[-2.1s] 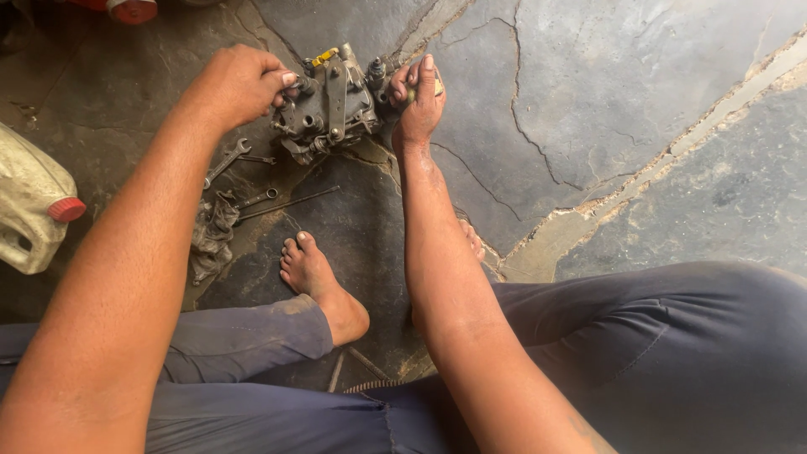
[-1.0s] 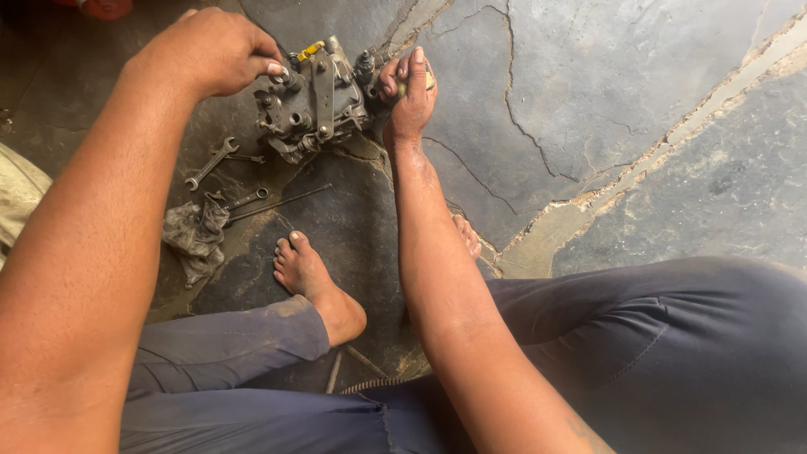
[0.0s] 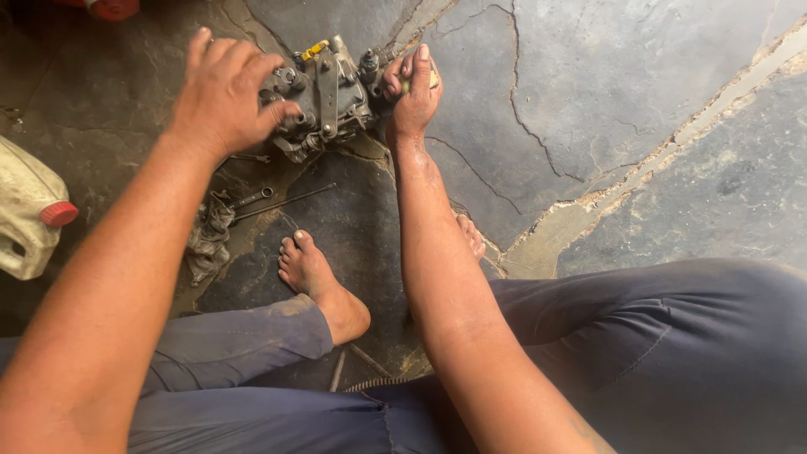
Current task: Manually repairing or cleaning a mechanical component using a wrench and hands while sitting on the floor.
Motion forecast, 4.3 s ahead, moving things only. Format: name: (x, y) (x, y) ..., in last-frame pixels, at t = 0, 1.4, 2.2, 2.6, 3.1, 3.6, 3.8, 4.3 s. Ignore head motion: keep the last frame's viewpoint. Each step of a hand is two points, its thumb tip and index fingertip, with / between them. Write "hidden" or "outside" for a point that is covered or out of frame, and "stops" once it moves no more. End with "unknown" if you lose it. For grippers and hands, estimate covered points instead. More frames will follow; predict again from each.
small silver open-end wrench: (279, 73) (272, 82) (279, 80) (277, 80) (251, 84) (254, 71) (258, 80) (257, 77)
left hand: (302, 118)/(275, 64) (270, 86)/(271, 77) (283, 89)/(274, 82) (281, 87)/(273, 83) (273, 83)/(270, 79) (287, 86)/(279, 62) (293, 88)/(286, 69) (299, 87)/(290, 72)

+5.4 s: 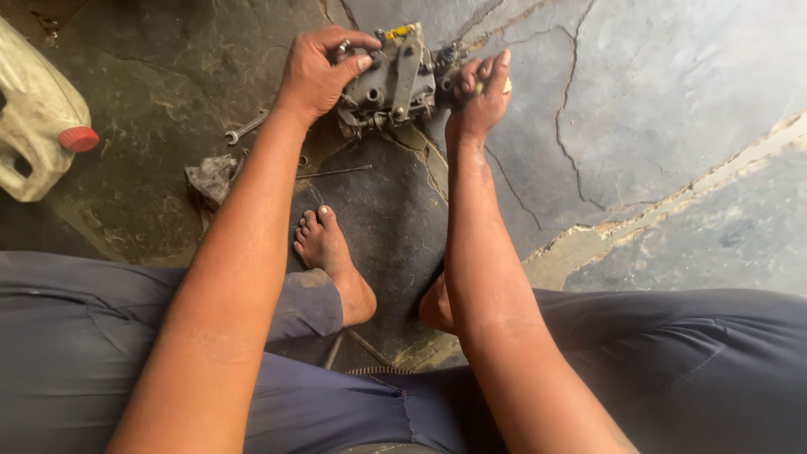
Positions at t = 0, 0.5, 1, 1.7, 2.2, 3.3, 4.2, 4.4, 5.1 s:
small silver open-end wrench: (340, 49) (338, 54) (337, 52) (336, 49) (339, 50) (331, 60) (322, 68) stops
small dark bolt: (375, 57) (370, 57) (366, 58) hidden hidden hidden (358, 58) stops
left hand: (370, 64)/(375, 49) (371, 71)/(367, 58) (371, 69)/(370, 55) (376, 67)/(369, 55) (376, 67)/(370, 54) (365, 71)/(364, 52) stops
right hand: (508, 56)/(485, 75) (508, 55)/(484, 75) (509, 52)/(484, 72) (511, 50)/(486, 69) (464, 70)/(480, 66) (471, 87)/(471, 89) stops

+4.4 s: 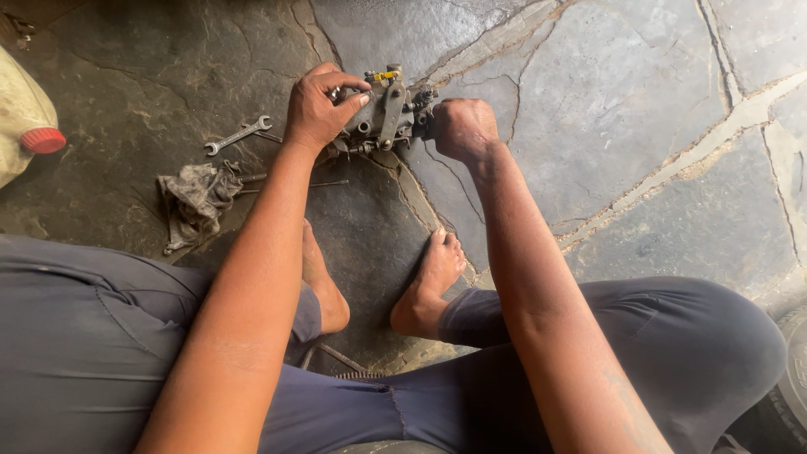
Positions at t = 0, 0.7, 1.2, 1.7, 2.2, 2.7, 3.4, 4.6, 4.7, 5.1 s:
small silver open-end wrench: (334, 93) (331, 93) (331, 95) (331, 94) (331, 93) (330, 94) (330, 89) (330, 90) (330, 89) (306, 78)
left hand: (367, 99)/(365, 89) (369, 102)/(367, 90) (365, 102)/(367, 88) (363, 102)/(364, 90) (370, 96)/(356, 94) (368, 104)/(365, 85) (369, 102)/(363, 86) (363, 97)/(364, 90) (366, 97)/(360, 91) (352, 78)/(343, 78)

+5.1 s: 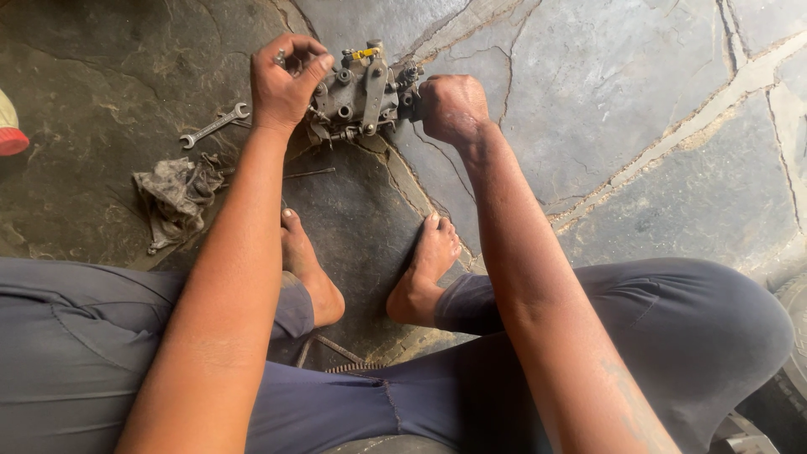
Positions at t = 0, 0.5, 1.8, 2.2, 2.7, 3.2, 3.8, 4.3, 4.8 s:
small silver open-end wrench: (280, 59) (275, 57) (306, 67) (313, 78) (308, 74) (312, 73) (314, 76) (308, 65) (309, 68)
left hand: (330, 56)/(321, 58) (317, 54)/(318, 51) (341, 76)/(341, 67) (342, 76)/(344, 67) (348, 77)/(340, 68) (347, 76)/(340, 69) (341, 81)/(348, 69) (348, 77)/(341, 67) (348, 74)/(338, 72)

